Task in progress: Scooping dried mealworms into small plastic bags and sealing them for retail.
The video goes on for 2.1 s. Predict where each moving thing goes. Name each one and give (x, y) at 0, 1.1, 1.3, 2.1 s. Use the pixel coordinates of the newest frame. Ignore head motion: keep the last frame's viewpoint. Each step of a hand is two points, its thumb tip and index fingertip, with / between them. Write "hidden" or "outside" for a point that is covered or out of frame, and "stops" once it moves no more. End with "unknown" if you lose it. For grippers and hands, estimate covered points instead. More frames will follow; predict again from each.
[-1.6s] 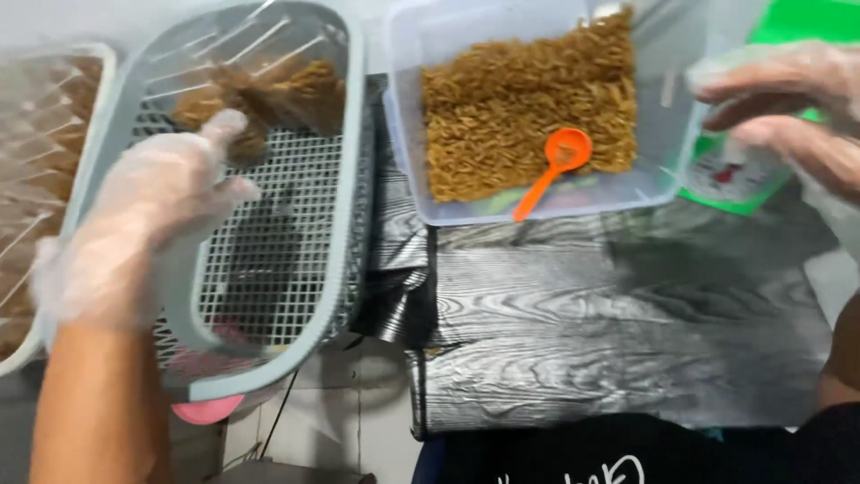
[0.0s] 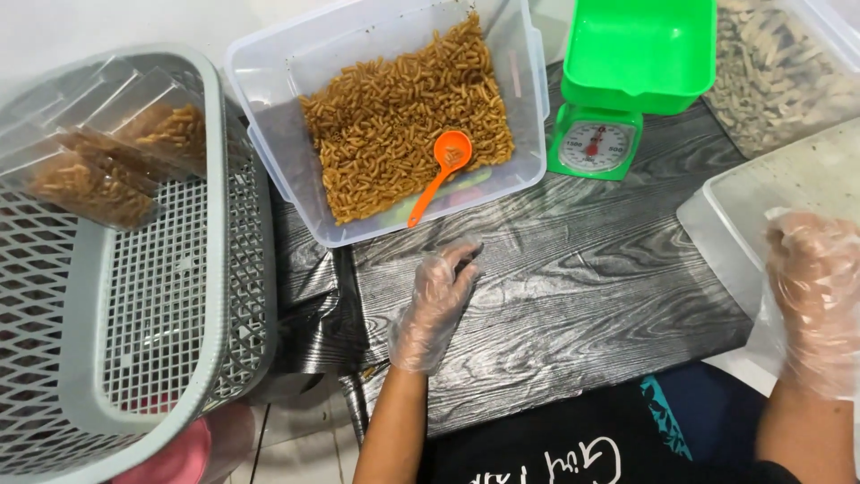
empty clear plastic bag: hidden hidden (690, 234) (465, 251)
left hand: (477, 265)/(481, 245) (469, 269)/(476, 245) (485, 264)/(482, 243) (422, 242)/(405, 226)

